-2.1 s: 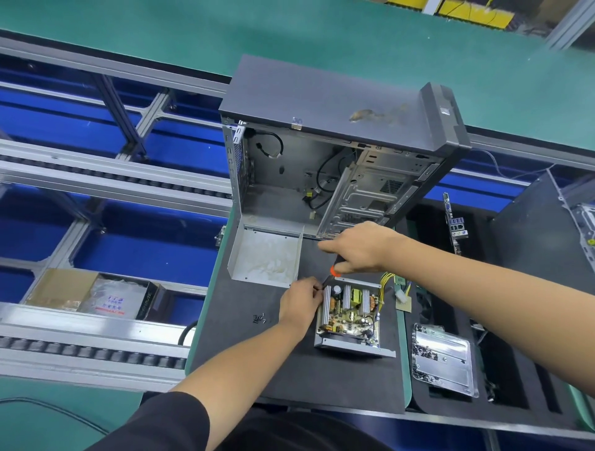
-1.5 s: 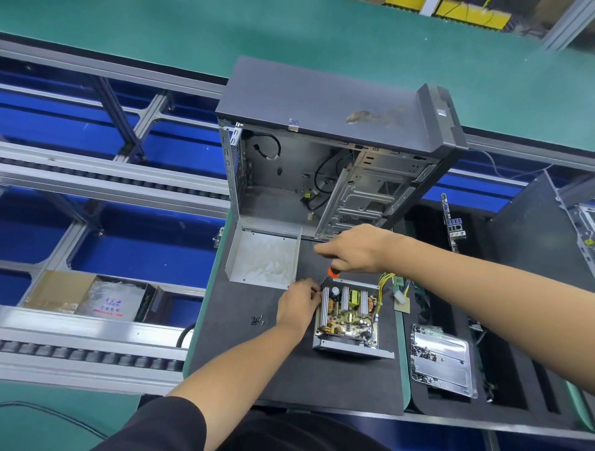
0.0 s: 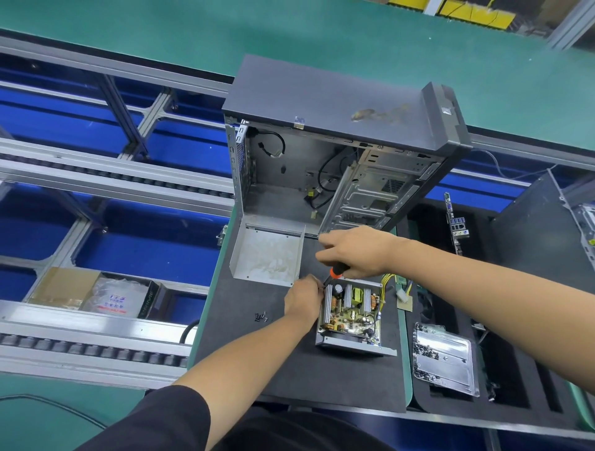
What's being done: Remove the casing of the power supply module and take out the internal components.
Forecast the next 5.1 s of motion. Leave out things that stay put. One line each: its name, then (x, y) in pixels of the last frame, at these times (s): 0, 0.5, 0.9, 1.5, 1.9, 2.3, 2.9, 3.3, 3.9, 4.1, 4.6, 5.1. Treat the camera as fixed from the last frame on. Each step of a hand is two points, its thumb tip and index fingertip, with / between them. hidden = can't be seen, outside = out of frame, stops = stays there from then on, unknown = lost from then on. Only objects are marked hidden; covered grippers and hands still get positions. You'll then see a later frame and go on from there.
orange and black screwdriver: (336, 273) (337, 269) (344, 267) (346, 269) (349, 273) (348, 275) (350, 273) (355, 266) (349, 262) (346, 274) (334, 304) (333, 311)
left hand: (317, 287)/(319, 287) (315, 287)/(315, 285) (317, 288)/(315, 285) (305, 293)/(319, 280) (311, 288)/(324, 275) (307, 294)/(323, 279) (305, 296)/(320, 285) (309, 296)/(315, 286) (314, 304)/(309, 301) (286, 306)/(283, 303) (271, 316)/(273, 312) (315, 329)/(315, 321)
right hand: (340, 270)/(334, 261) (342, 265)/(338, 257) (354, 261)/(346, 256) (354, 264)/(348, 257) (357, 268)/(350, 261) (358, 267)/(350, 261) (356, 267)/(351, 257) (362, 259)/(357, 249) (355, 259)/(354, 245) (350, 269)/(345, 258) (338, 302)/(336, 292) (338, 309)/(335, 301)

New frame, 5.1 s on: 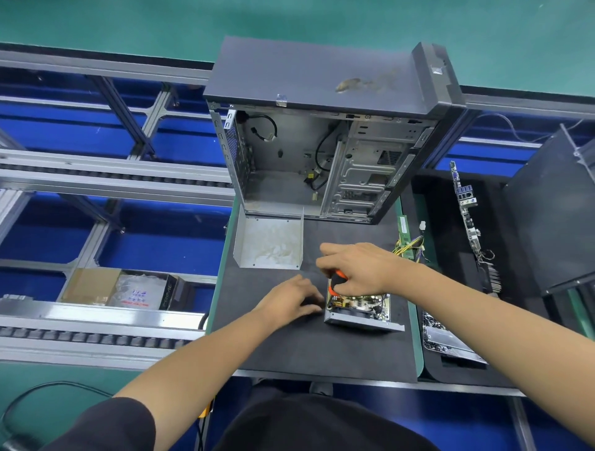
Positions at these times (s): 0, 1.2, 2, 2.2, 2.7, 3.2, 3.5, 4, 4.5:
open power supply with circuit board: (359, 299) (359, 299) (359, 299) (359, 299) (361, 302) (361, 301) (350, 286) stops
left hand: (321, 308)/(321, 299) (327, 305)/(323, 302) (325, 311)/(323, 306) (326, 317)/(325, 304) (337, 335)/(342, 287) (342, 327)/(344, 291) (330, 316)/(329, 278) (333, 313)/(331, 262) (339, 319)/(323, 265)
right hand: (339, 285)/(335, 277) (336, 289)/(334, 281) (335, 293)/(333, 282) (338, 294)/(331, 290) (331, 285)/(329, 275) (337, 286)/(335, 279) (325, 283)/(321, 272) (336, 278)/(323, 278) (339, 286)/(327, 288)

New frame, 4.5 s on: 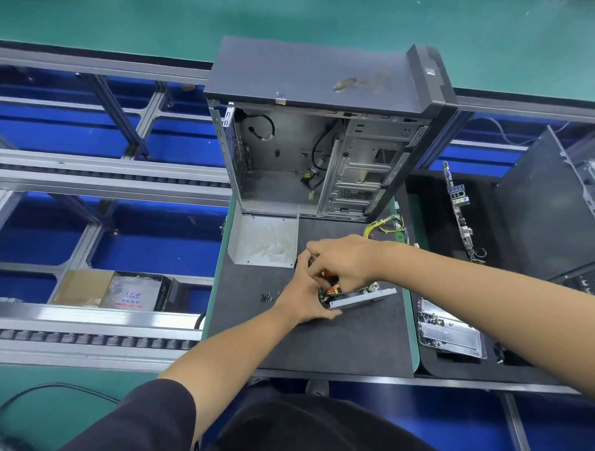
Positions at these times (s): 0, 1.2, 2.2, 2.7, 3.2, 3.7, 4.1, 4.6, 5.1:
left hand: (336, 315)/(321, 262) (322, 302)/(321, 298) (322, 299)/(317, 299) (323, 299)/(317, 297) stops
right hand: (337, 281)/(325, 283) (338, 283)/(328, 280) (316, 291)/(319, 278) (319, 272)/(317, 262) (327, 272)/(325, 266) (328, 277)/(324, 272) (329, 274)/(311, 271) (330, 280)/(308, 269) (324, 282)/(317, 271)

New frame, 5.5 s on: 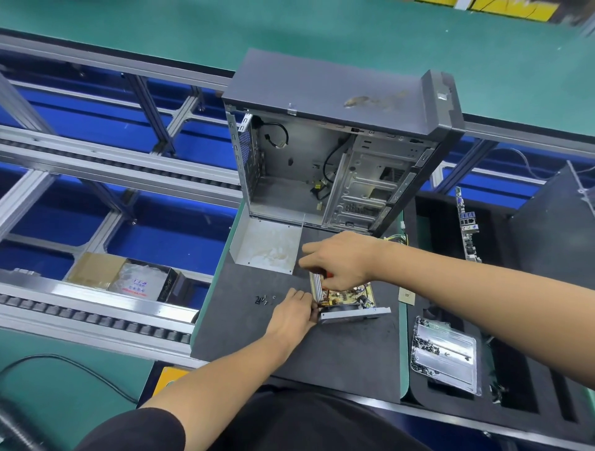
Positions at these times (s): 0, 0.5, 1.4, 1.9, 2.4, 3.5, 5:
orange and black screwdriver: (328, 277) (337, 273) (374, 245) (388, 262) (383, 268) (381, 276) (384, 289)
open power supply with circuit board: (344, 292) (345, 291) (354, 285) (350, 278) stops
left hand: (314, 307)/(310, 305) (282, 302)/(280, 299) (356, 318)/(346, 300) (336, 312)/(341, 293) (371, 286)/(371, 283) (371, 288)/(368, 282) (373, 294)/(373, 290)
right hand: (324, 276)/(321, 271) (334, 269)/(332, 262) (378, 240)/(371, 231) (386, 256)/(383, 245) (381, 265)/(383, 254) (376, 274)/(381, 262) (400, 286)/(375, 281)

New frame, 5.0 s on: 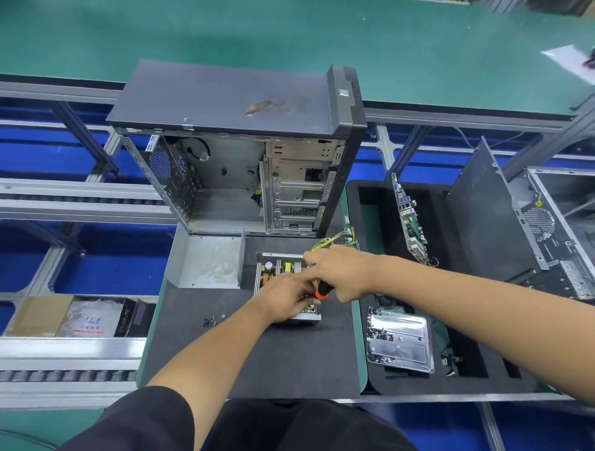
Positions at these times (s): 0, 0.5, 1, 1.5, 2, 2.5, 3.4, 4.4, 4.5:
left hand: (319, 297)/(319, 292) (318, 298)/(312, 294) (314, 296)/(313, 294) (306, 301)/(306, 295) (320, 306)/(312, 296) (319, 301)/(319, 294) (320, 304)/(318, 298) (310, 308)/(311, 301) (312, 307)/(311, 302)
right hand: (338, 286)/(314, 286) (316, 283)/(314, 279) (318, 276)/(315, 271) (325, 287)/(316, 280) (310, 279)/(310, 273) (325, 289)/(324, 282) (333, 293)/(319, 280) (331, 284)/(326, 270) (328, 278)/(328, 269)

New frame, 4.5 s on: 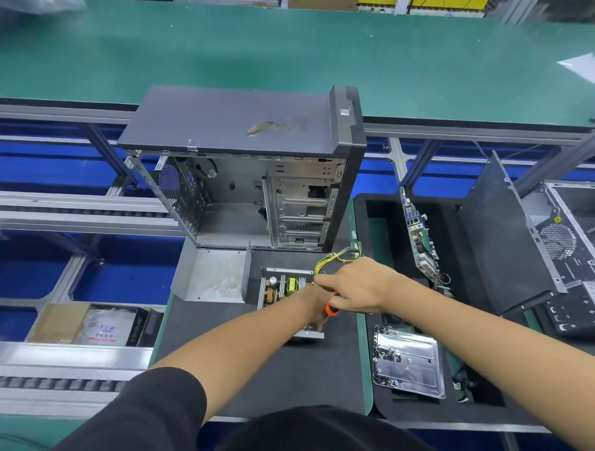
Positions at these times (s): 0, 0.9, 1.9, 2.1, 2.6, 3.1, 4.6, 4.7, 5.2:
orange and black screwdriver: (332, 308) (337, 304) (336, 304) (337, 305) (337, 306) (338, 304) (336, 304) (338, 303) (345, 300)
left hand: (316, 324)/(315, 319) (317, 324)/(318, 316) (322, 325)/(322, 315) (313, 325)/(317, 316) (317, 325)/(322, 307) (314, 327)/(321, 306) (321, 326)/(323, 305) (321, 325)/(322, 302) (320, 326)/(318, 319)
right hand: (330, 296)/(330, 287) (344, 305)/(332, 294) (350, 301)/(337, 299) (338, 304)/(337, 287) (339, 301)/(340, 287) (343, 299)/(344, 287) (348, 302)/(338, 296) (359, 298)/(340, 299) (361, 294)/(342, 294)

